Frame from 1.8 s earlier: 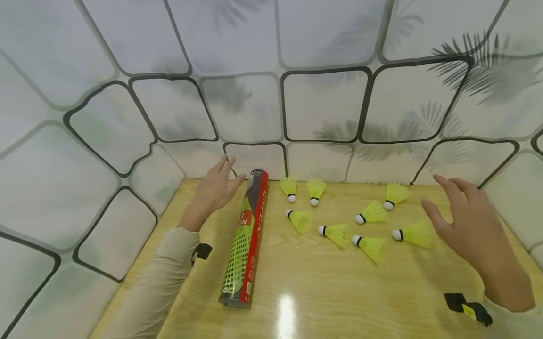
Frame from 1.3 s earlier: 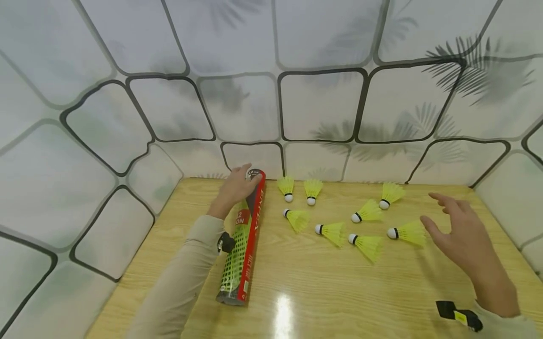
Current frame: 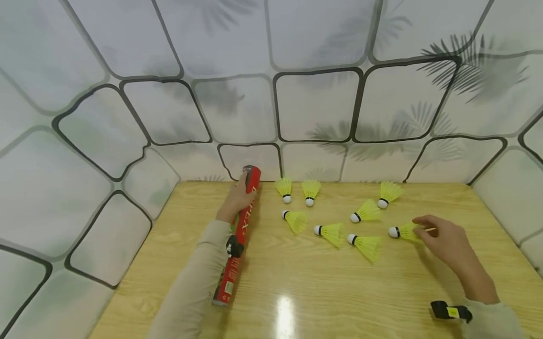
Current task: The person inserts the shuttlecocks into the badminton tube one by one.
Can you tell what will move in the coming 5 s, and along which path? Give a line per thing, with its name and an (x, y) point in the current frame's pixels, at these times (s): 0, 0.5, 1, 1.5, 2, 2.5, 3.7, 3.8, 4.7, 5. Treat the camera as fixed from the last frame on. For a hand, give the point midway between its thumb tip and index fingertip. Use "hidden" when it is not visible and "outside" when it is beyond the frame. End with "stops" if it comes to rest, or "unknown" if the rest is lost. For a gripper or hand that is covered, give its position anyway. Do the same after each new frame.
red and black shuttlecock tube: (240, 234) (232, 211) (214, 216) (217, 215) (227, 212) (233, 216) (246, 220) (247, 221) (251, 223) (252, 223)
yellow shuttlecock: (406, 232) (404, 231) (406, 226) (404, 218) (403, 195) (399, 175) (371, 172) (369, 172) (343, 180) (334, 184)
left hand: (250, 180) (245, 170) (249, 166) (255, 178) (263, 187) (270, 191) (286, 203) (288, 204) (293, 207) (293, 207)
right hand: (412, 224) (410, 223) (415, 218) (414, 210) (419, 191) (416, 178) (393, 179) (390, 180) (359, 189) (349, 192)

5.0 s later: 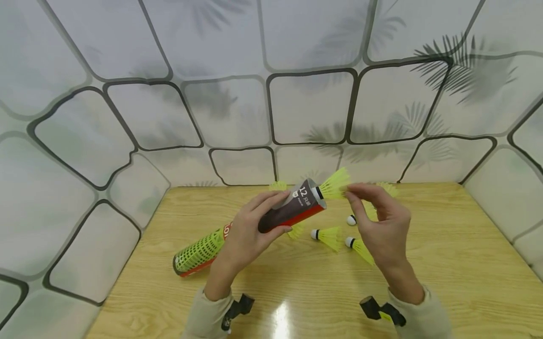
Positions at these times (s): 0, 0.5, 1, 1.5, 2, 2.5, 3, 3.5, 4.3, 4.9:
red and black shuttlecock tube: (248, 229) (247, 229) (247, 229) (246, 227) (246, 227) (243, 226) (238, 223) (234, 223) stops
yellow shuttlecock: (333, 186) (321, 189) (314, 188) (311, 186) (312, 186) (309, 186) (302, 182) (298, 181) stops
yellow shuttlecock: (360, 248) (360, 248) (360, 248) (360, 248) (360, 248) (360, 248) (360, 248) (360, 248) (361, 246) (368, 235)
left hand: (291, 211) (291, 212) (291, 211) (289, 208) (288, 209) (283, 205) (277, 202) stops
right hand: (348, 195) (330, 200) (322, 203) (318, 205) (318, 205) (353, 200) (376, 224) (374, 240) (367, 242) (377, 232)

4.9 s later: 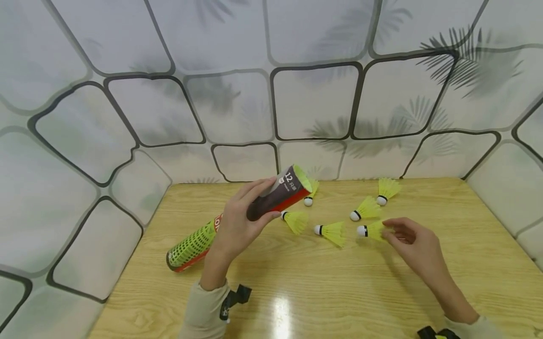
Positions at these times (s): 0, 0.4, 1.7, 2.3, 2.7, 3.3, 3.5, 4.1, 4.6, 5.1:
red and black shuttlecock tube: (238, 219) (238, 220) (242, 221) (247, 222) stops
yellow shuttlecock: (302, 178) (302, 178) (309, 182) (316, 185) hidden hidden hidden hidden hidden hidden
yellow shuttlecock: (373, 231) (379, 215) (381, 171) (357, 177) (341, 182) (329, 184) (327, 185) (321, 185) stops
left hand: (278, 198) (278, 198) (283, 200) (290, 204) stops
right hand: (381, 228) (389, 212) (400, 176) (375, 183) (356, 188) (340, 196) (334, 198) (326, 202) (325, 203) (342, 195)

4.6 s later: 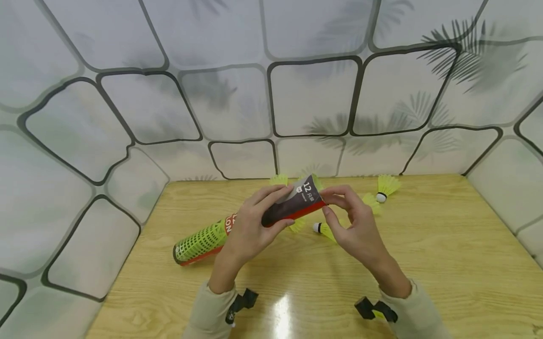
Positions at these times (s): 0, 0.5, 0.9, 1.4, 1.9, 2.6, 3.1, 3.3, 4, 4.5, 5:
yellow shuttlecock: (371, 202) (371, 202) (371, 202) (371, 202) (371, 202) (360, 207) (365, 203) (368, 199) hidden hidden hidden
left hand: (294, 205) (291, 203) (287, 203) (284, 200) (284, 201) (284, 201) (285, 202) (285, 202) (286, 203) (290, 205) (290, 205)
right hand: (323, 202) (340, 193) (370, 181) (376, 187) (371, 197) (368, 203) (370, 196) (370, 193) (379, 182) (379, 181) (363, 185)

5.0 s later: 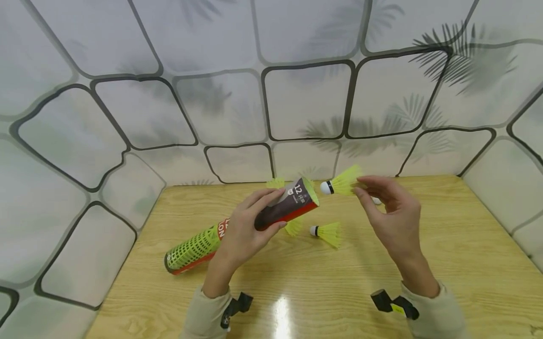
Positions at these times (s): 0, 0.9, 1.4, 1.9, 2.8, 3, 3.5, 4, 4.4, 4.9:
red and black shuttlecock tube: (240, 228) (243, 228) (242, 229) (242, 228) (235, 227) (231, 226) (225, 226) (223, 226) (223, 226) (230, 227)
yellow shuttlecock: (342, 183) (320, 188) (315, 189) (312, 191) (305, 189) (300, 186) (292, 184) (290, 182) (290, 182) (299, 186)
yellow shuttlecock: (327, 233) (327, 233) (327, 233) (327, 233) (327, 233) (327, 233) (327, 233) (323, 233) (326, 227) (342, 199)
left hand: (286, 208) (290, 210) (290, 210) (290, 210) (281, 207) (277, 205) (270, 202) (267, 200) (268, 201) (275, 204)
right hand: (358, 187) (330, 199) (320, 203) (318, 203) (329, 201) (336, 206) (338, 219) (328, 229) (332, 222) (351, 196)

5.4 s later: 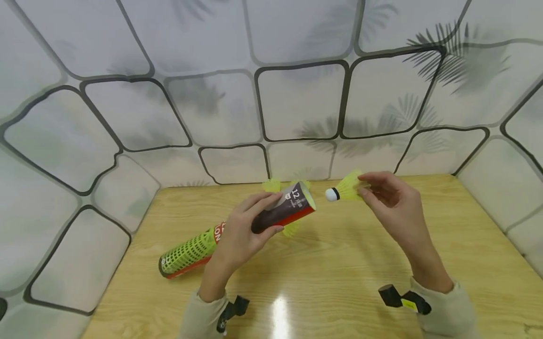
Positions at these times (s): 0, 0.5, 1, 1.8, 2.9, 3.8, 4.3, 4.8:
red and black shuttlecock tube: (235, 232) (239, 233) (239, 232) (236, 233) (228, 228) (222, 227) stops
yellow shuttlecock: (344, 189) (330, 190) (319, 193) (308, 193) (292, 188) (286, 185) stops
left hand: (283, 212) (285, 213) (286, 214) (282, 213) (273, 208) (266, 204) stops
right hand: (359, 186) (342, 191) (326, 198) (311, 200) (305, 189) (363, 170) (381, 172) (380, 185)

